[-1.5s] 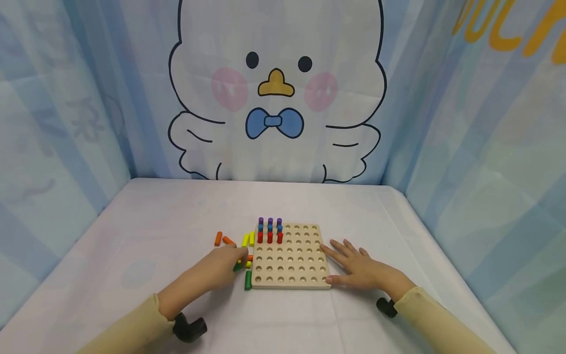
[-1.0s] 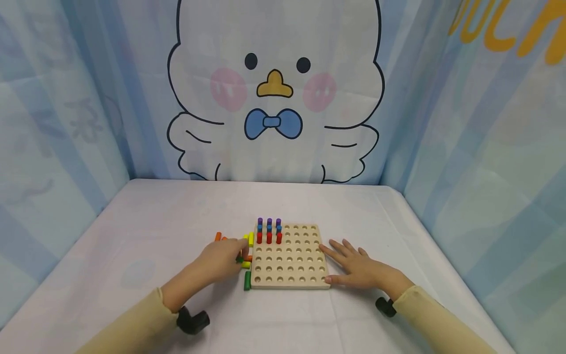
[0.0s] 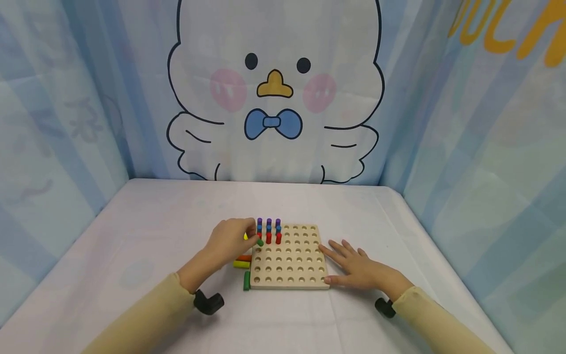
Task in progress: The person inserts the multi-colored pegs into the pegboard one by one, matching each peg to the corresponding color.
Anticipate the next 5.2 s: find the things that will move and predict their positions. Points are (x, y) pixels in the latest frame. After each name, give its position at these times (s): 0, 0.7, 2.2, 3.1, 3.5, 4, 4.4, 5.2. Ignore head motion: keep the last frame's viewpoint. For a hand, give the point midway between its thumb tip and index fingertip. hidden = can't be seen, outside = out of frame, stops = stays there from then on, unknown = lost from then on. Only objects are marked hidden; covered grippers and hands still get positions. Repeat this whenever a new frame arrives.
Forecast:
green peg: (247, 281) (247, 281) (247, 281) (246, 280) (245, 276) (248, 269) (248, 261) (262, 244)
left hand: (258, 239) (258, 242) (252, 274) (251, 282) (251, 278) (254, 270) (256, 265) (267, 244)

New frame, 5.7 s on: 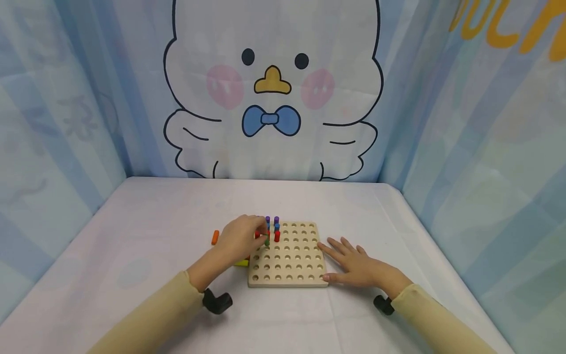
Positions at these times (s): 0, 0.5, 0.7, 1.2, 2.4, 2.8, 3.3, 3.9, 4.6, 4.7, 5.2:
green peg: hidden hidden hidden hidden (216, 264) (216, 259) (220, 255) (224, 246) (244, 240) (247, 239) (260, 235)
left hand: (268, 237) (270, 238) (270, 239) (269, 240) (229, 251) (223, 256) (226, 257) (234, 245) (249, 236) (251, 234) (263, 228)

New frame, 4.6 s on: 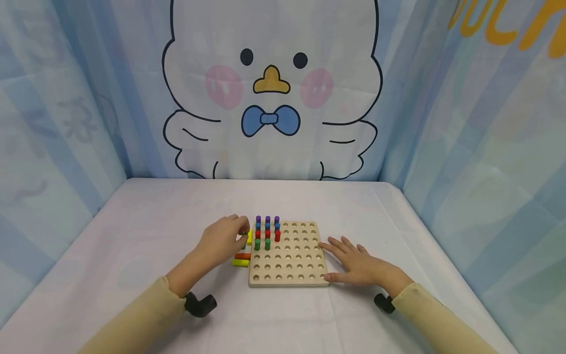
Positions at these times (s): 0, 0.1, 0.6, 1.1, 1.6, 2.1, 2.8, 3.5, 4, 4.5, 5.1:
green peg: (244, 241) (247, 240) (261, 236) (276, 237) (276, 243) stops
orange peg: (216, 237) (216, 237) (216, 237) (216, 237) (216, 237) (216, 237) (216, 237) hidden hidden (217, 233) (224, 229)
left hand: (249, 236) (252, 234) (263, 228) (274, 232) (277, 236) (280, 240) (274, 234) (236, 228) (222, 232) (222, 236) (232, 232)

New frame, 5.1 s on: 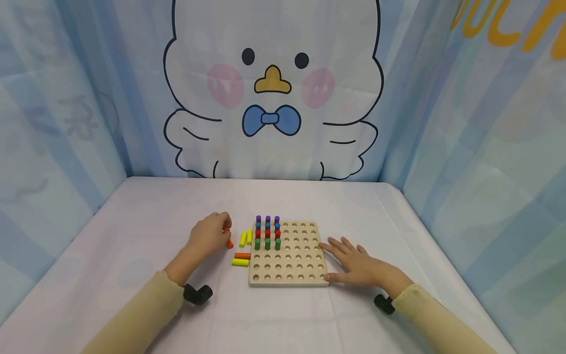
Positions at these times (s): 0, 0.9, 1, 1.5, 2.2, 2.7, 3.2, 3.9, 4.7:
orange peg: (225, 228) (252, 245) (253, 251) (257, 253) stops
left hand: (232, 231) (259, 240) (260, 241) (261, 245) (262, 245) (263, 248) (259, 244) (239, 238) (233, 239)

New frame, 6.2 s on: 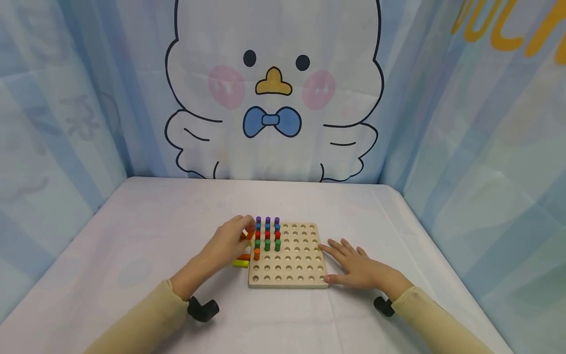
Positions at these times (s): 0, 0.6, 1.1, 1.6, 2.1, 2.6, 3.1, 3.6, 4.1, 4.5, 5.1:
orange peg: (248, 236) (265, 249) (268, 255) stops
orange peg: (244, 257) (244, 257) (244, 257) (244, 257) (244, 257) (244, 257) (244, 257) (244, 256) (246, 249) (251, 238) (261, 236)
left hand: (255, 236) (268, 244) (271, 249) (271, 251) (269, 249) (258, 243) (250, 258) (248, 256) (251, 250) (257, 240) (266, 236)

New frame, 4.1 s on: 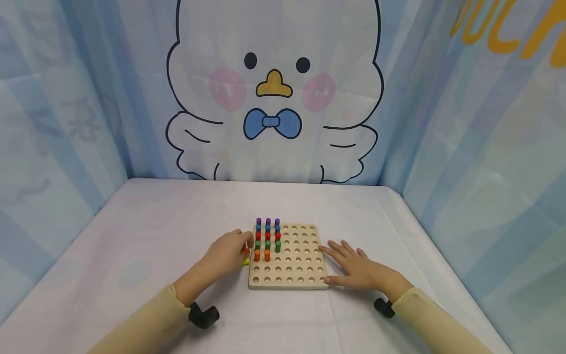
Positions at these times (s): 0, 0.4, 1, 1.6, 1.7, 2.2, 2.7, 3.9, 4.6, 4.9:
orange peg: (246, 250) (251, 239) (261, 237) (277, 249) (279, 253) stops
left hand: (252, 251) (257, 241) (266, 237) (276, 244) (278, 246) (280, 250) (281, 252) (253, 252) (248, 259) (248, 259)

